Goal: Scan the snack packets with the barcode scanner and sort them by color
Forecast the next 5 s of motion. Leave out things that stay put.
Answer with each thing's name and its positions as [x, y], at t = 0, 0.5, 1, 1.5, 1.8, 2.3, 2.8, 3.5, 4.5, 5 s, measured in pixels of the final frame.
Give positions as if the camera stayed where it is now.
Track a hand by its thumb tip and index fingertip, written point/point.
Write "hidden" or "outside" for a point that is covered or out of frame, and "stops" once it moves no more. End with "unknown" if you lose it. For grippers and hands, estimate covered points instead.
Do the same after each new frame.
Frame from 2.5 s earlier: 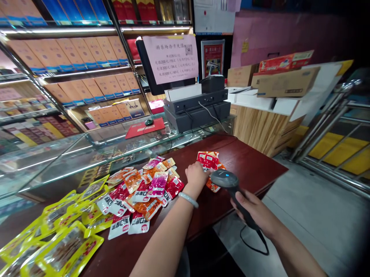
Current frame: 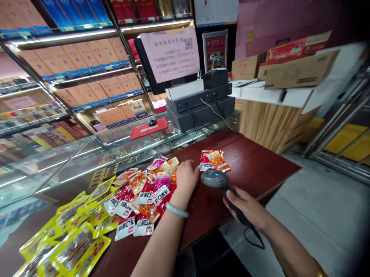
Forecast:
gray handheld barcode scanner: [221, 185] [232, 177] [218, 175] [246, 178] [244, 175] [226, 176] [236, 176] [214, 187] hidden hidden
red and white snack packet: [206, 159] [203, 162] [171, 178] [168, 183] [168, 183] hidden hidden hidden hidden hidden
orange snack packet: [220, 163] [220, 163] [220, 163] [220, 163] [217, 160] [186, 171] [182, 177] stops
orange snack packet: [215, 155] [215, 155] [215, 155] [215, 155] [215, 155] [215, 155] [218, 154] [190, 165] [183, 175] [183, 175]
left hand: [197, 165]/[192, 164] [204, 167]/[196, 164] [173, 179]/[164, 176] [221, 163]/[208, 160] [219, 168]/[209, 165] [186, 174]/[178, 168] [216, 159]/[213, 150] [189, 160]/[186, 161] outside/[133, 267] outside
right hand: [225, 190]/[222, 196] [235, 181]/[234, 190] [222, 179]/[222, 188] [251, 185]/[248, 191] [248, 180]/[246, 188] [230, 179]/[228, 187] [240, 180]/[235, 184] [218, 192]/[220, 201] unknown

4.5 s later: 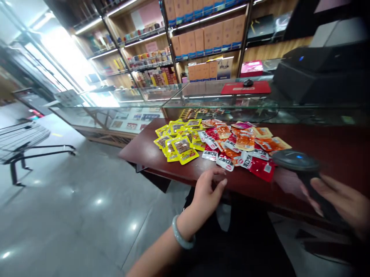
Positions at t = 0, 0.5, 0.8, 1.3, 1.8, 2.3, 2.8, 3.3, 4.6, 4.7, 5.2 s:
gray handheld barcode scanner: hidden hidden hidden [272, 167] [305, 142] [349, 108] [333, 116] [338, 116] [325, 125] [323, 126] [348, 114]
yellow snack packet: [184, 148] [184, 148] [184, 148] [183, 149] [181, 146] [264, 119] [284, 124] [311, 129] [356, 127] stops
orange snack packet: [262, 133] [262, 133] [262, 133] [262, 133] [262, 133] [262, 133] [262, 133] [262, 133] [277, 128] [277, 127] [287, 135]
left hand: [224, 181]/[224, 173] [201, 190]/[202, 183] [192, 170]/[183, 161] [189, 160]/[172, 147] [178, 148]/[176, 150] [257, 125]/[255, 124] [274, 129]/[272, 126] [293, 146]/[295, 128] [276, 137]/[271, 119] [275, 138]/[272, 119] [289, 145]/[284, 135]

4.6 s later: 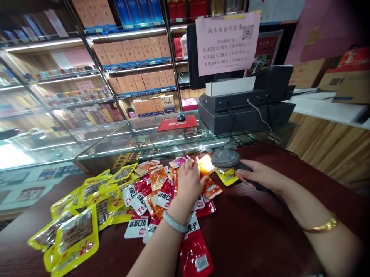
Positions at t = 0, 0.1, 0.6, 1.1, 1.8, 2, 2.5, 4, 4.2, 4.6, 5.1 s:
gray handheld barcode scanner: [231, 162] [230, 162] [239, 151] [245, 150] [243, 198] [252, 200] [255, 204] [248, 221] [256, 219] [268, 220] [240, 222]
orange snack packet: [205, 165] [205, 165] [217, 168] [231, 165] stops
orange snack packet: [212, 190] [212, 190] [212, 190] [212, 190] [205, 188] [214, 180] [263, 184] stops
orange snack packet: [209, 183] [209, 183] [209, 183] [209, 183] [209, 183] [209, 183] [214, 185] [269, 192] stops
red and white snack packet: hidden hidden hidden hidden hidden hidden hidden [213, 199] [218, 195] [231, 183] [231, 183]
magenta snack packet: hidden hidden [178, 192] [178, 192] [178, 192] [178, 192] [178, 192] [178, 192] [178, 192] [181, 185] [186, 177]
left hand: [206, 176]/[198, 158] [206, 177]/[199, 158] [220, 180]/[214, 169] [223, 170]/[223, 160] [192, 180]/[191, 182] [203, 174]/[203, 175] [204, 178]/[199, 174] [212, 200]/[204, 193] [213, 198]/[207, 191] [214, 186]/[209, 173] [184, 192]/[176, 186]
right hand: [235, 171]/[237, 174] [234, 172]/[236, 175] [242, 160]/[245, 167] [248, 156]/[251, 163] [247, 210]/[249, 221] [256, 211]/[256, 222] [259, 213]/[256, 221] [253, 238]/[255, 247] [260, 237]/[259, 244] [272, 239]/[270, 247] [243, 241]/[244, 248]

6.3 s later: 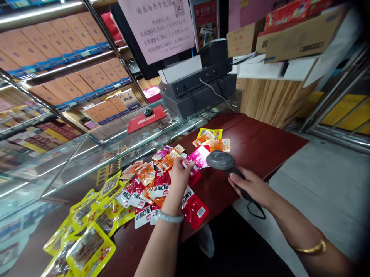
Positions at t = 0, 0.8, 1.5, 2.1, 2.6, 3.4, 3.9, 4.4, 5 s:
gray handheld barcode scanner: [226, 165] [224, 183] [235, 169] [226, 175] [222, 176] [225, 160] [221, 155] [234, 156] [235, 167]
magenta snack packet: [198, 158] [214, 168] stops
red and white snack packet: [194, 208] [188, 176] [214, 137] stops
red and white snack packet: hidden hidden [197, 177] [190, 171] [175, 179] hidden hidden hidden hidden
orange snack packet: hidden hidden hidden hidden hidden [194, 150] [200, 148] [215, 145] [215, 145]
red and white snack packet: hidden hidden hidden hidden hidden [185, 180] [200, 182] [200, 182] [190, 162]
left hand: [195, 161]/[188, 159] [188, 185]/[178, 180] [201, 166]/[195, 153] [187, 171]/[180, 163] [173, 174]/[171, 165] [185, 147]/[186, 146] [190, 148]/[192, 149] [206, 145]/[200, 139] [188, 165]/[191, 159]
right hand: [228, 173]/[232, 180] [228, 194]/[232, 197] [238, 178]/[240, 185] [230, 185]/[235, 191] [226, 186]/[226, 188] [228, 168]/[225, 171] [224, 163]/[223, 168] [235, 163]/[235, 170] [238, 176]/[240, 183]

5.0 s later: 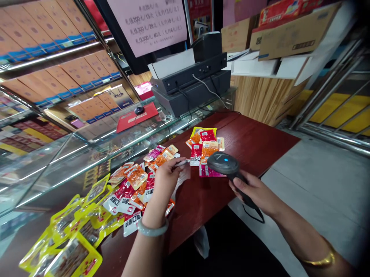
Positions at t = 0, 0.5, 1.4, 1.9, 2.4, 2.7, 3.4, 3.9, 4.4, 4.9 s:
gray handheld barcode scanner: [228, 168] [226, 163] [219, 169] [212, 162] [214, 163] [211, 164] [209, 162] [213, 161] [209, 163] [212, 164]
red and white snack packet: [182, 165] [194, 164] [193, 171] stops
orange snack packet: hidden hidden [159, 160] [183, 159] [191, 143] [191, 143] hidden hidden hidden hidden
orange snack packet: hidden hidden [169, 154] [169, 154] [169, 154] [173, 158] [185, 159] [192, 155] stops
magenta snack packet: [154, 154] [154, 154] [154, 154] [154, 154] [154, 154] [154, 154] [154, 154] [154, 150] [161, 154] [171, 158]
left hand: [181, 168]/[184, 160] [186, 169]/[194, 165] [164, 163]/[158, 159] [186, 162]/[184, 157] [169, 159]/[162, 157] [173, 163]/[167, 158] [189, 168]/[180, 162] [169, 153]/[162, 148] [159, 157]/[159, 158] [172, 153]/[172, 154]
right hand: [232, 179]/[234, 186] [230, 172]/[227, 177] [222, 176]/[223, 182] [215, 170]/[219, 178] [217, 170]/[220, 177] [213, 171]/[217, 178] [212, 168]/[215, 174] [215, 168]/[219, 176] [212, 170]/[218, 178] [215, 172]/[218, 177]

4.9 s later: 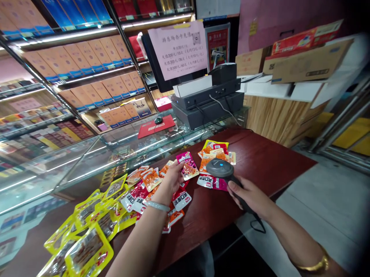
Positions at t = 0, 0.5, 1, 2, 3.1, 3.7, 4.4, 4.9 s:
gray handheld barcode scanner: [225, 174] [231, 174] [225, 171] [226, 178] [227, 179] [218, 170] [226, 172] [216, 171]
magenta snack packet: [187, 165] [194, 166] [202, 162] [214, 149] stops
red and white snack packet: hidden hidden hidden [188, 176] [207, 155] stops
orange snack packet: hidden hidden hidden [168, 167] [168, 167] [191, 158] [204, 160] hidden
orange snack packet: hidden hidden hidden [177, 165] [177, 165] [181, 168] [184, 171] [190, 161]
left hand: [187, 161]/[186, 162] [190, 170]/[192, 167] [197, 171]/[199, 174] [185, 172]/[181, 173] [172, 171]/[164, 168] [189, 166]/[184, 159] [186, 172]/[182, 163] [189, 168]/[183, 161]
right hand: [228, 182]/[230, 188] [234, 181]/[233, 186] [230, 179]/[231, 187] [230, 186]/[231, 193] [230, 186]/[232, 194] [222, 179]/[223, 186] [228, 178]/[230, 186] [218, 178]/[219, 184]

